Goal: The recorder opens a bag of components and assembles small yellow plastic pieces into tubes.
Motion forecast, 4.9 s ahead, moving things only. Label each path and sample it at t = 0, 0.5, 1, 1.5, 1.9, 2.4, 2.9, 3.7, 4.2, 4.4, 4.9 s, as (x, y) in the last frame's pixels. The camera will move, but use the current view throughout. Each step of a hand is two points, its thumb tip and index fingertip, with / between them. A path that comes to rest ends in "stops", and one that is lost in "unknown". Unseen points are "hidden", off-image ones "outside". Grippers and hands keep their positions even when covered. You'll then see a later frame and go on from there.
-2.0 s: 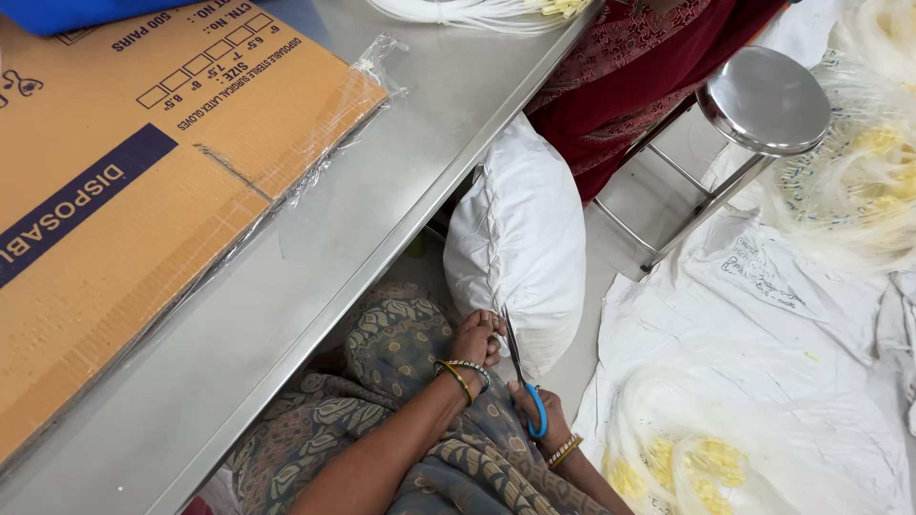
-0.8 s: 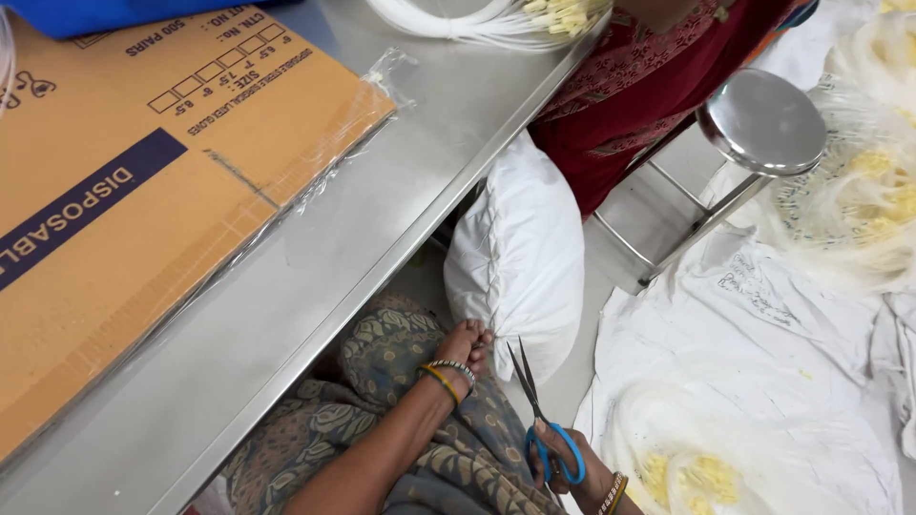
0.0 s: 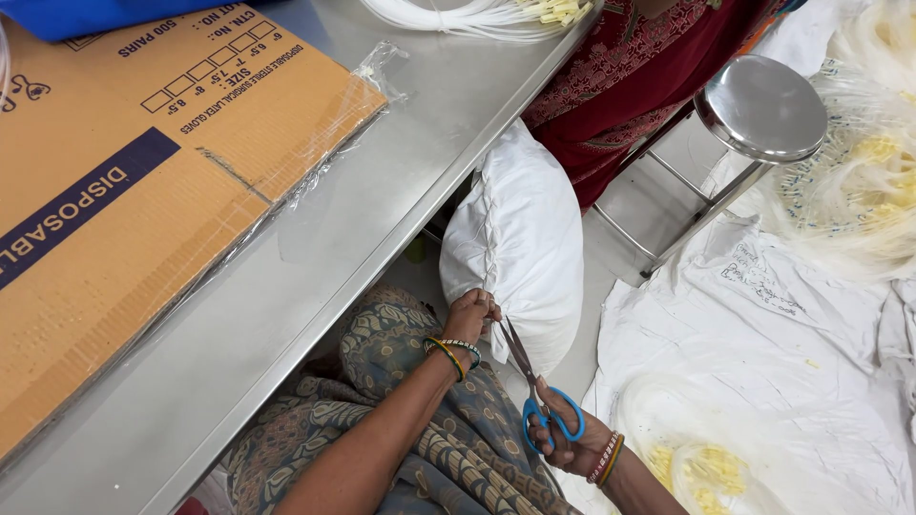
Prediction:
blue-handled scissors: (534, 386) (518, 379) (513, 385) (521, 405) (501, 369) (488, 353) (483, 351) (571, 338) (527, 304) (548, 328) (555, 323)
left hand: (487, 293)/(493, 307) (487, 324)/(482, 328) (480, 332)/(477, 338) (466, 330)/(458, 331) (469, 329)/(465, 331) (465, 330)/(460, 331) (459, 325)/(457, 329) (505, 315)/(493, 317) (481, 313)/(473, 316) (507, 317)/(496, 316) (457, 284)/(456, 282)
right hand: (544, 380)/(540, 422) (511, 381)/(519, 414) (511, 386)/(513, 414) (510, 414)/(524, 436) (494, 372)/(500, 396) (489, 356)/(487, 382) (481, 346)/(484, 379) (554, 346)/(551, 363) (501, 317)/(506, 326) (527, 333)/(527, 336) (531, 339)/(535, 340)

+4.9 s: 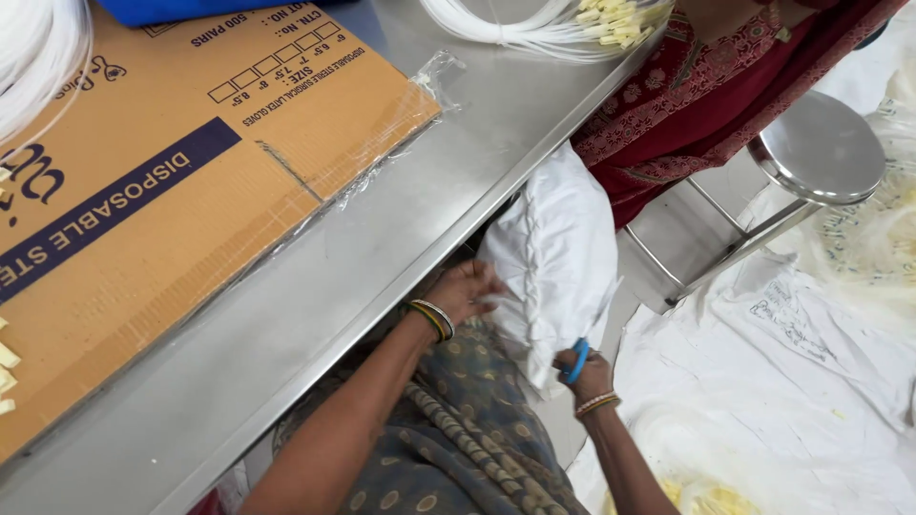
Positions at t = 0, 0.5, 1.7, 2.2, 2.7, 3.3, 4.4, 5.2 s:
blue-handled scissors: (585, 340) (582, 334) (579, 335) (575, 340) (567, 323) (535, 310) (539, 310) (601, 299)
left hand: (494, 288)/(493, 286) (526, 313)/(519, 321) (531, 292)/(521, 298) (505, 294)/(507, 305) (508, 299)/(514, 308) (509, 299)/(513, 312) (514, 273)/(518, 295) (510, 254)/(504, 258)
right hand: (559, 353)/(563, 354) (554, 347)/(560, 348) (551, 349)/(560, 353) (560, 353)/(578, 361) (559, 328)/(579, 347) (535, 302)/(540, 334) (546, 306)/(544, 338) (569, 300)/(591, 313)

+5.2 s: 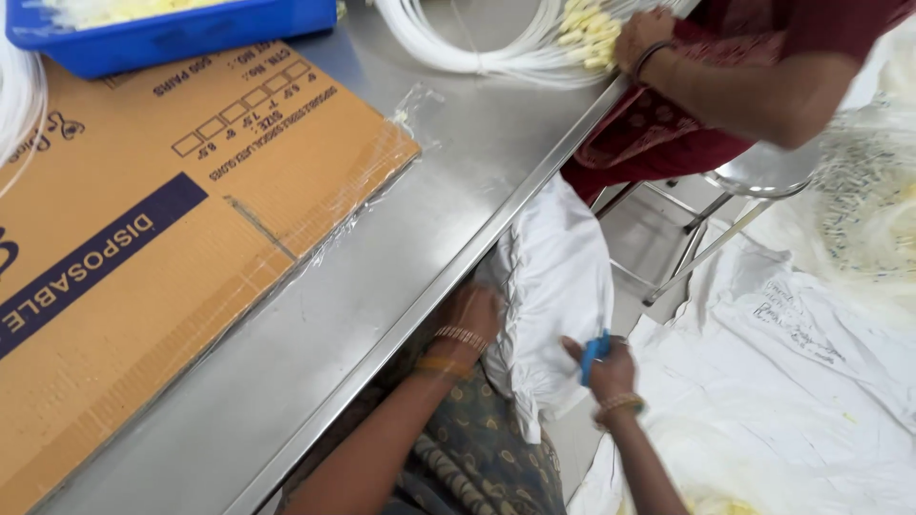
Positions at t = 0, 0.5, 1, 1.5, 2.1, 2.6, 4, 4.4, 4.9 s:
blue-handled scissors: (598, 343) (585, 356) (554, 280) (558, 284) (567, 297) (561, 304) (541, 281) (533, 273) (544, 274)
white sack of yellow pieces: (548, 303) (546, 322) (551, 321) (551, 325) (557, 321) (565, 319) (551, 338) (545, 330) (549, 325)
left hand: (498, 300)/(492, 304) (520, 309)/(512, 310) (519, 308)/(516, 301) (527, 296)/(510, 274) (527, 237)/(522, 230) (555, 236)/(545, 243) (525, 262)/(533, 268) (521, 261)/(529, 266) (524, 264)/(533, 275)
right hand: (563, 346)/(588, 357) (569, 376)/(589, 377) (527, 297)/(534, 295) (530, 299)/(540, 300) (536, 310)/(547, 314) (529, 317)/(545, 316) (540, 264)/(542, 299) (537, 255)/(529, 288) (559, 259)/(540, 300)

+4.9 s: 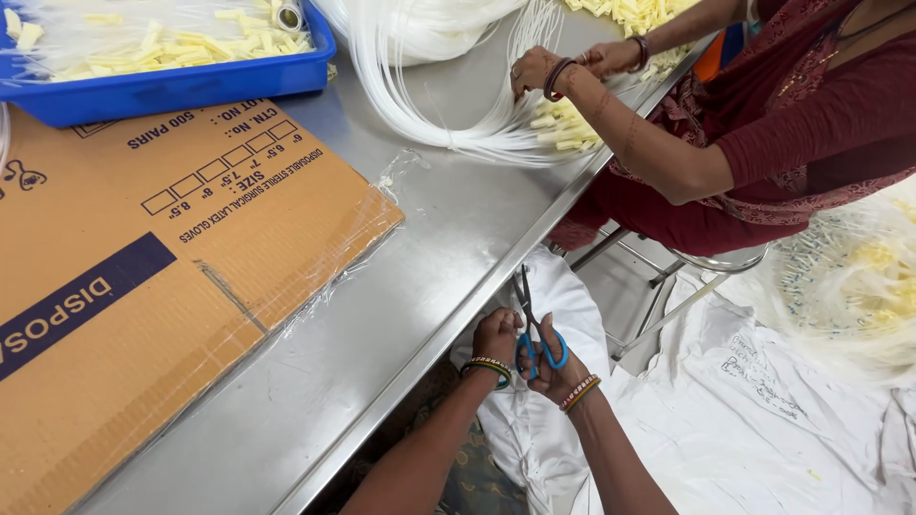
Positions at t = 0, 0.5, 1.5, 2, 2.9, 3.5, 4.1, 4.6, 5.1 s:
blue-handled scissors: (532, 326) (535, 335) (584, 410) (573, 409) (532, 379) (559, 381) (520, 382) (570, 414) (607, 380)
white sack of yellow pieces: (535, 375) (539, 375) (541, 362) (530, 385) (540, 379) (527, 384) (523, 385) (520, 376) (518, 368)
left hand: (511, 313)/(519, 325) (515, 321)/(521, 330) (498, 292)/(499, 280) (461, 376)/(476, 393) (505, 369)/(500, 379) (533, 434)/(492, 414) (491, 417)/(477, 425) (434, 376)/(437, 370) (441, 387)/(419, 364)
right hand: (548, 311)/(529, 352) (551, 322)/(529, 354) (574, 403)/(557, 425) (553, 404)/(544, 418) (508, 404)/(531, 406) (539, 401)/(558, 401) (493, 406)/(499, 399) (528, 441)/(533, 430) (602, 382)/(608, 381)

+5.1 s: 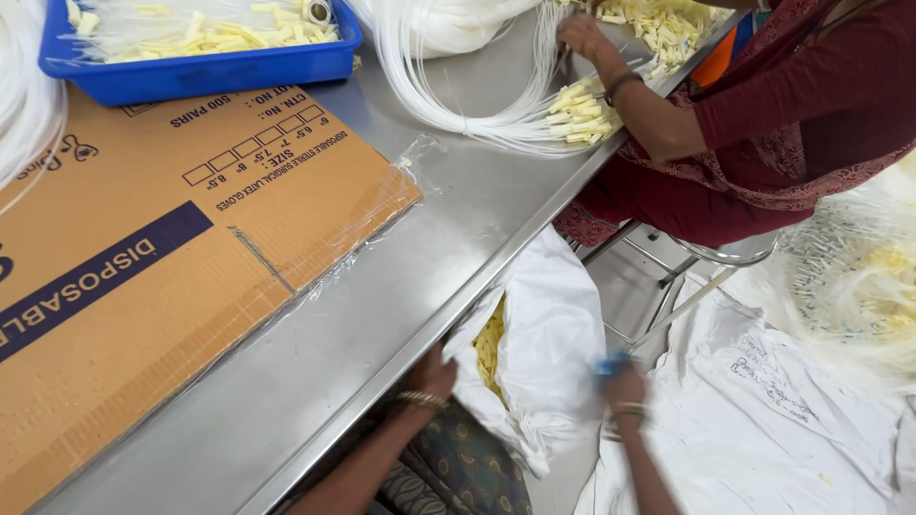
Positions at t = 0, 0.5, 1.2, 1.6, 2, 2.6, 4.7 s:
blue-handled scissors: (613, 363) (519, 323) (615, 278) (617, 318) (635, 276) (624, 263) hidden
white sack of yellow pieces: (527, 346) (530, 346) (545, 351) (535, 358) (540, 347) (546, 342) (509, 342)
left hand: (454, 361)/(434, 340) (468, 332)/(469, 321) (509, 324)/(515, 298) (489, 328)/(499, 290) (493, 320)/(483, 291) (532, 459)/(526, 380) outside
right hand: (608, 365)/(614, 365) (516, 332)/(537, 320) (606, 298)/(637, 280) (592, 336)/(629, 328) (649, 307)/(665, 293) (607, 295)/(644, 284) (460, 285)/(448, 282)

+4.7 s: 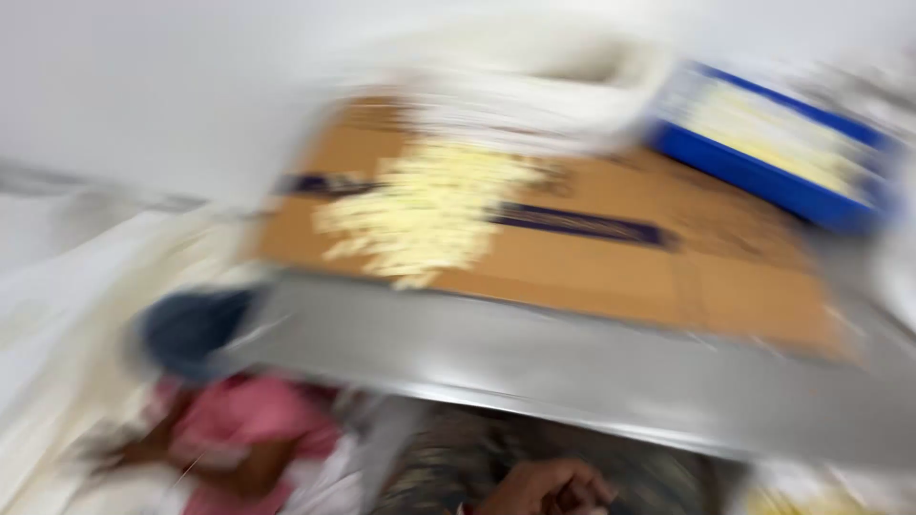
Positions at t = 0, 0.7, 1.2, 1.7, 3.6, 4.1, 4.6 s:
handful of yellow plastic pieces: hidden outside outside outside (465, 208) stops
left hand: (586, 504)/(592, 490) outside outside outside outside unknown
right hand: (846, 505)/(831, 488) outside outside outside unknown

